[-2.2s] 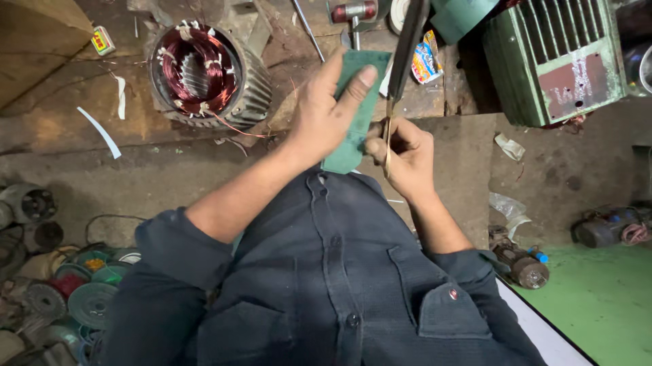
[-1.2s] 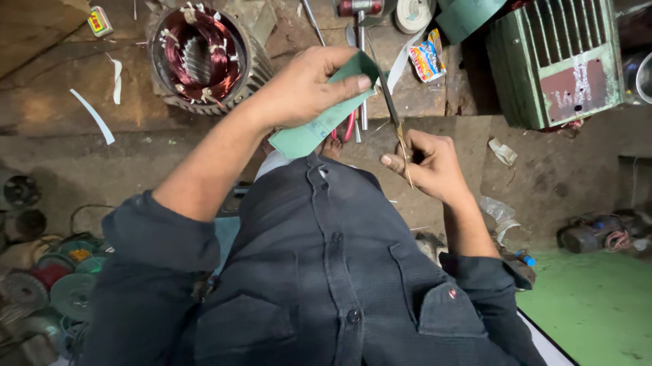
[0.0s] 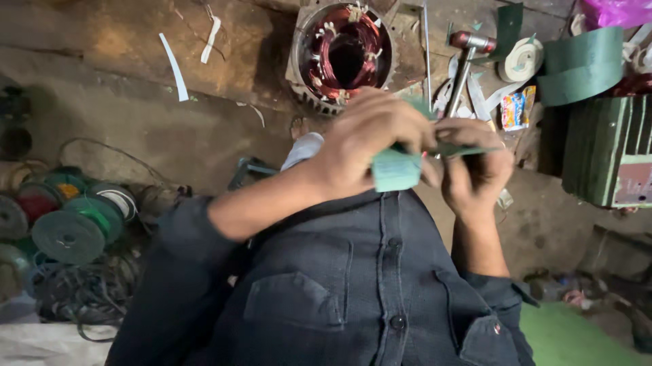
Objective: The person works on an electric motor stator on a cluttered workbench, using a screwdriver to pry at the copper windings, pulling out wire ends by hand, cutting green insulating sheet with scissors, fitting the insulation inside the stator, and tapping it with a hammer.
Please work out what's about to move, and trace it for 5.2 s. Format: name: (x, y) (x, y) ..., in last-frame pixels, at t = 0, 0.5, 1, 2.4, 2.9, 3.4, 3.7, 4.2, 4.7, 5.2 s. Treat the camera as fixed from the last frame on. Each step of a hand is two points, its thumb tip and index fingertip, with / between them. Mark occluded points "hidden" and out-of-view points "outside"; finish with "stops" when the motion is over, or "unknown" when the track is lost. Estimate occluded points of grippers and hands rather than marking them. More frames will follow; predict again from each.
green insulation piece: (395, 168) (261, 115) (292, 95) (296, 92) (297, 83) (305, 99) (290, 77) (298, 69) (303, 74) (304, 81)
green insulation piece: (458, 149) (392, 61) (411, 100) hidden hidden hidden hidden hidden hidden (378, 74)
left hand: (432, 162)/(417, 145) (283, 102)/(286, 89) (305, 94)/(311, 79) (286, 86)/(315, 65) (297, 80)/(313, 69) (307, 86)/(316, 80) (296, 82)/(297, 67) (310, 77)/(299, 65) (318, 79)/(309, 70) (316, 82)/(310, 77)
right hand: (444, 138)/(452, 133) (378, 105)/(368, 89) (424, 124)/(423, 106) (362, 114)/(352, 93) (355, 112)/(346, 91) (376, 106)/(363, 93) (376, 104)/(378, 93) (353, 109)/(346, 90) (360, 109)/(352, 89) (381, 106)/(364, 88)

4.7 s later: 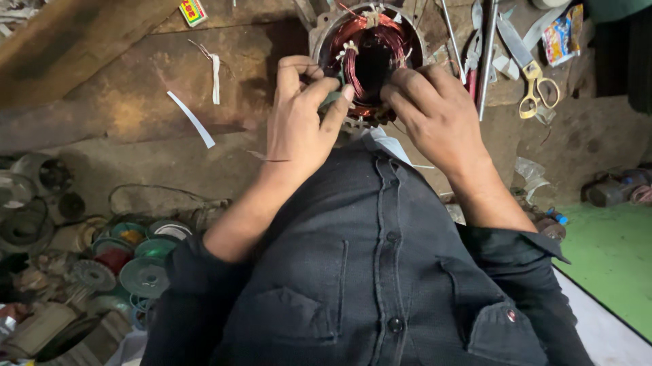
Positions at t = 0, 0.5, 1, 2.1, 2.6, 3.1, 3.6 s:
green insulation piece: (332, 91) (335, 98) (347, 89) hidden hidden hidden hidden
green insulation piece: hidden (413, 65) hidden hidden (501, 67) (449, 18) (369, 25)
left hand: (352, 93)/(336, 84) (349, 96)/(339, 90) (341, 102)/(331, 93) (372, 130)/(370, 107) (342, 94)/(276, 66) (450, 127)/(472, 108) (355, 38)/(349, 9)
right hand: (401, 107)/(389, 89) (425, 97)/(404, 87) (420, 113)/(398, 92) (405, 129)/(401, 98) (519, 43)/(530, 16) (464, 8)/outside (402, 18)/(389, 10)

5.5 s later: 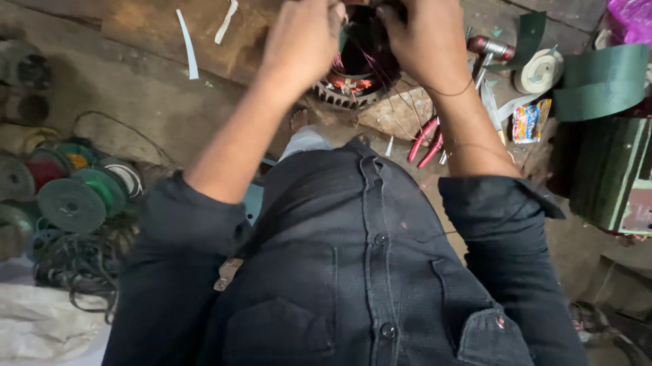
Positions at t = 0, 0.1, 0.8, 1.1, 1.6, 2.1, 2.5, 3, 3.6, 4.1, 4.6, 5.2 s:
green insulation piece: (357, 30) (355, 30) (366, 17) (371, 23) (367, 22) (365, 19) (362, 18) hidden hidden hidden hidden hidden
left hand: (339, 6)/(330, 7) (341, 5)/(332, 6) (344, 7)/(336, 0) (340, 13)/(333, 2) (339, 30)/(327, 18) (333, 57)/(324, 23) (331, 61)/(323, 34) (344, 10)/outside (356, 6)/outside (357, 45)/(353, 36) (267, 88)/(271, 96) (343, 67)/(338, 56)
right hand: (387, 15)/outside (386, 15)/outside (404, 33)/(411, 26) (407, 39)/(416, 34) (401, 38)/(410, 37) (398, 34)/(412, 37) (390, 30)/(405, 31) (390, 22)/(401, 19) (380, 21)/(398, 12) (381, 90)/(387, 83) (449, 105)/(467, 91) (472, 79)/(477, 80)

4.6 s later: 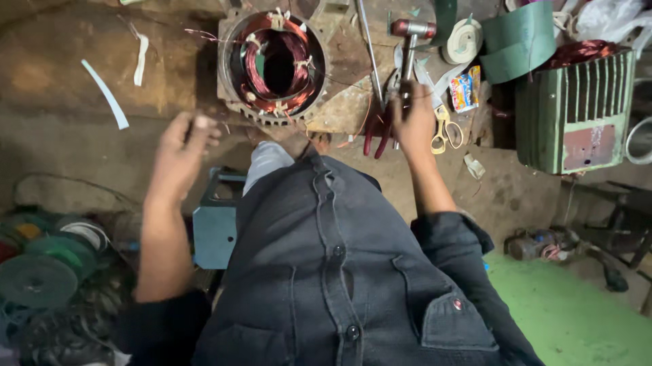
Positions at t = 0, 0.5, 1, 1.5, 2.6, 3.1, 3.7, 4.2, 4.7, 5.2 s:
red-faced hammer with metal handle: (412, 43) (411, 40) (535, 29) (553, 106) (318, 91) (388, 49) (345, 66) (380, 54) (423, 40) (332, 76)
left hand: (204, 121)/(211, 126) (264, 105)/(257, 93) unknown
right hand: (388, 94)/(401, 76) (402, 63)/(408, 62) (502, 103)/(505, 96) (498, 182)/(523, 156) (370, 136)/(334, 123) (417, 116)/(407, 72) (416, 109)/(408, 79) (413, 98)/(413, 66) (442, 129)/(425, 93) (414, 114)/(368, 94)

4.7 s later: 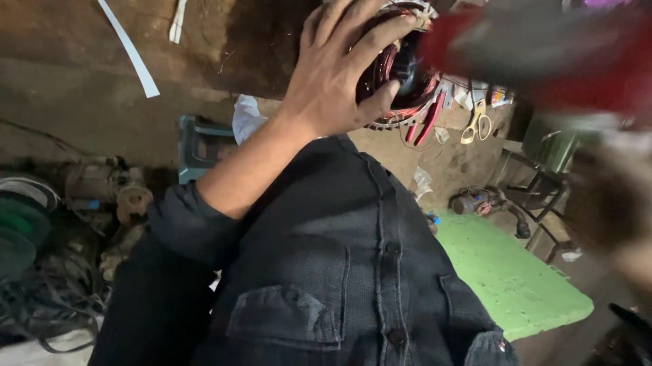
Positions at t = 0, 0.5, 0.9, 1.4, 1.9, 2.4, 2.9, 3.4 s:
motor stator with copper windings: (397, 64) (396, 51) (391, 51) (387, 51) (390, 55) (393, 72) (384, 92) (384, 93)
red-faced hammer with metal handle: (550, 66) (438, 78) (433, 65) (403, 157) (515, 34) (436, 74) (459, 58) (441, 85)
left hand: (395, 83)/(402, 26) (390, 90)/(393, 35) (383, 88)/(386, 30) (375, 86)/(377, 33) (370, 90)/(374, 36) (372, 101)/(379, 47) (378, 109)/(377, 55) (377, 109)/(378, 53)
right hand: (554, 157)/(542, 120) (527, 137)/(491, 113) (497, 135)/(475, 120) (473, 157)/(465, 151) (527, 138)/(517, 115) (521, 163)/(517, 129) (484, 162)/(485, 119) (510, 186)/(510, 153)

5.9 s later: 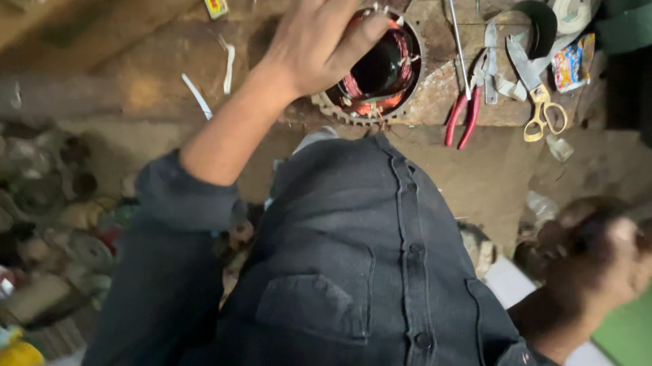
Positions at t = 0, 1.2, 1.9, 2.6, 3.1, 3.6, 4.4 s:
red-faced hammer with metal handle: hidden (462, 127) (375, 133) (361, 102) (369, 71) (403, 90) (376, 78)
right hand: (599, 225)/(625, 208) (418, 234)/(424, 211) (433, 261)/(432, 210) (386, 199)/(402, 174) (372, 193)/(387, 165) (391, 208)/(407, 179) (379, 186)/(390, 151)

